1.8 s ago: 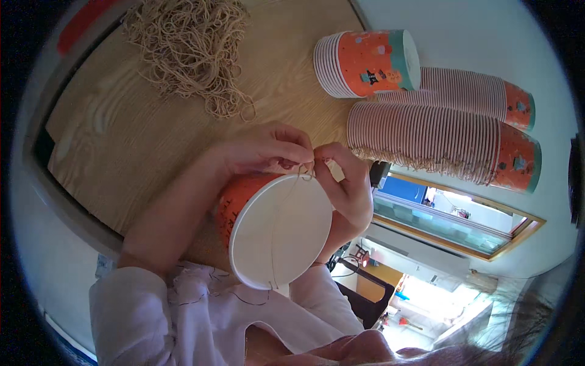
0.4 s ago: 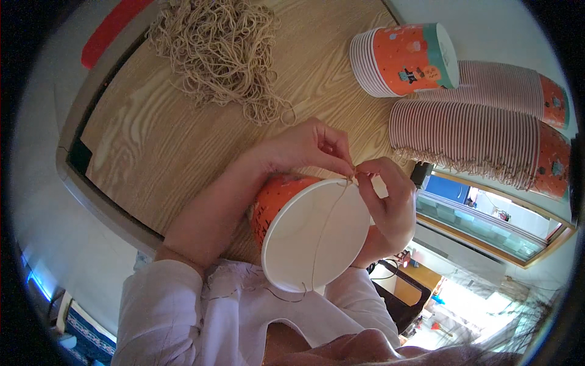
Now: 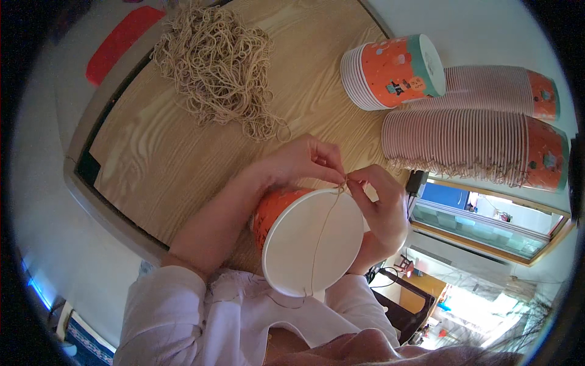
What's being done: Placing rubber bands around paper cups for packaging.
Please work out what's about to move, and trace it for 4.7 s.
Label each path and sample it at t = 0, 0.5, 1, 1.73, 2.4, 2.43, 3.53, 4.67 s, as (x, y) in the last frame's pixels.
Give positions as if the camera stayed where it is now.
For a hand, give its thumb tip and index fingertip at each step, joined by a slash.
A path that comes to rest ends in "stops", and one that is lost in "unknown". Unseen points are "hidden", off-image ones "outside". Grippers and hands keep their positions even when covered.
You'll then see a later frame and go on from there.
orange Halloween paper bucket: (309, 241) (309, 240) (310, 232) stops
piece of tan twine: (319, 241) (317, 239) (320, 231) (315, 230) (323, 232) (323, 233) (327, 227) (321, 231)
left hand: (337, 184)/(339, 179) (335, 180)/(338, 176) (329, 154)/(330, 154) (331, 166)/(336, 163) (327, 140)/(330, 140) (328, 141)/(330, 140) (333, 165)/(337, 163) (332, 170)/(333, 166)
right hand: (351, 185)/(354, 177) (350, 184)/(354, 174) (352, 183)/(353, 169) (343, 171)/(343, 162) (333, 189)/(336, 173) (333, 188)/(336, 173) (340, 178)/(350, 159) (337, 198)/(346, 167)

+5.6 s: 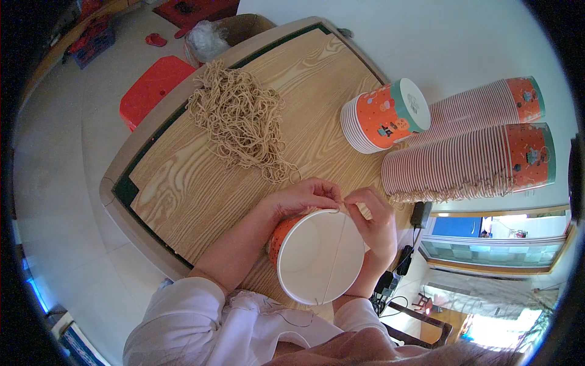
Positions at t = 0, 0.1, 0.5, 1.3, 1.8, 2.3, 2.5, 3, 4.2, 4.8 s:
orange Halloween paper bucket: (317, 256) (317, 256) (318, 257) (317, 259) (321, 260) (322, 259) (322, 260) (319, 266) (279, 241) (269, 239)
piece of tan twine: (335, 254) (337, 254) (335, 255) (322, 258) (337, 258) (340, 258) (344, 259) (336, 268) hidden hidden
left hand: (337, 208)/(337, 207) (336, 208)/(336, 208) (336, 210)/(338, 210) (330, 212)/(334, 210) (332, 210)/(335, 209) (336, 207)/(338, 208) (333, 212)/(336, 211) (323, 226)/(322, 214) (255, 213)/(246, 211) (246, 218)/(235, 211)
right hand: (351, 206)/(352, 201) (352, 206)/(353, 201) (349, 207)/(352, 203) (349, 212)/(351, 202) (346, 221)/(346, 213) (349, 216)/(348, 210) (351, 218)/(353, 212) (355, 227)/(352, 224) (300, 224)/(331, 192) (321, 218)/(316, 210)

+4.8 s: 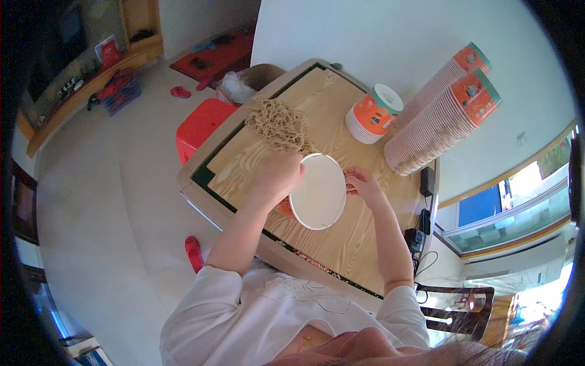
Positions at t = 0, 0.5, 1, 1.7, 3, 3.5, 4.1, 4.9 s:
orange Halloween paper bucket: (314, 191) (326, 202) (320, 190) (324, 175) (499, 69) (489, 86) (476, 94) (476, 94)
left hand: (301, 166)/(293, 167) (314, 174)/(312, 170) (309, 159)/(308, 156) (302, 147)/(295, 150) (465, 71)/(470, 49) (467, 91)/(467, 70) (445, 111)/(450, 95) (360, 150)/(364, 140)
right hand: (345, 177)/(341, 174) (352, 171)/(348, 171) (354, 183)/(349, 178) (354, 180)/(351, 171) (514, 107)/(524, 94) (499, 110)/(507, 102) (493, 128)/(502, 122) (388, 112)/(390, 107)

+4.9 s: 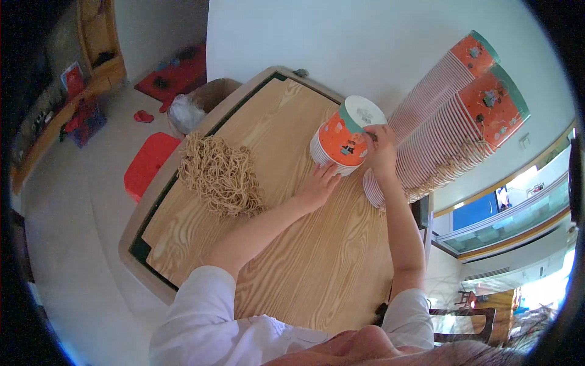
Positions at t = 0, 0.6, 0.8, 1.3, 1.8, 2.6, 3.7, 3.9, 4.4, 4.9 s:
orange Halloween paper bucket: (351, 132) (359, 117) (402, 72) (305, 226) (314, 255) stops
left hand: (332, 187)/(336, 173) (337, 179)/(335, 172) (331, 169)/(333, 160) (282, 196)/(281, 185) (295, 203)/(279, 209) (271, 213)/(264, 213) (320, 228)/(320, 223) (319, 227)/(320, 219) stops
right hand: (366, 136)/(368, 130) (391, 110)/(392, 105) (449, 92)/(449, 84) (365, 213)/(354, 204) (344, 200)/(337, 196) (350, 237)/(355, 223) (344, 225)/(345, 216) (339, 225)/(338, 215) (336, 225)/(332, 215) (330, 222)/(328, 216)

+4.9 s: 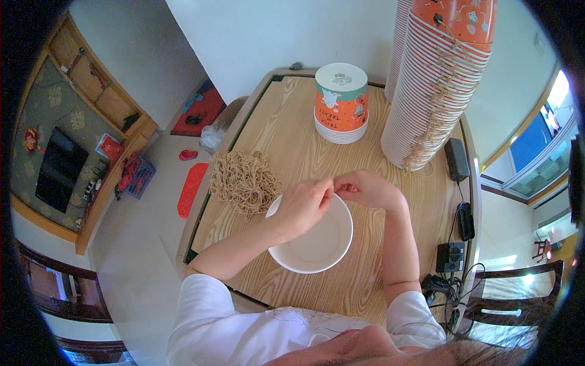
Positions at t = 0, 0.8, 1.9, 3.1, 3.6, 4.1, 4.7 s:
orange Halloween paper bucket: (310, 232) (314, 255) (315, 266) (323, 254) stops
piece of tan twine: (333, 190) (333, 201) (323, 213) (326, 208) (328, 206) (330, 207) (331, 199)
left hand: (327, 201)/(326, 194) (336, 208)/(335, 210) (322, 218)/(319, 220) (326, 206)/(324, 207) (321, 197)/(325, 204) (325, 205)/(328, 203) (324, 202)/(325, 199)
right hand: (339, 196)/(338, 191) (343, 199)/(341, 192) (328, 208)/(332, 204) (335, 210)/(334, 206) (335, 211)/(336, 207) (337, 204)/(340, 202) (340, 196)/(337, 190)

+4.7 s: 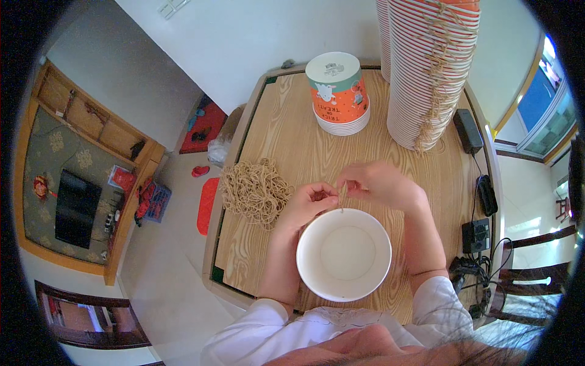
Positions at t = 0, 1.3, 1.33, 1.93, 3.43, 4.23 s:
piece of tan twine: (343, 196) (345, 208) (345, 208) (344, 208) (348, 198) (349, 206)
left hand: (337, 200)/(337, 196) (339, 208)/(343, 198) (338, 207)/(343, 199) (336, 204)/(338, 201) (339, 196)/(338, 183) (338, 200)/(339, 190)
right hand: (351, 192)/(348, 185) (347, 208)/(352, 206) (347, 208)/(351, 206) (351, 207)/(349, 206) (350, 198)/(343, 193) (357, 214)/(346, 209)

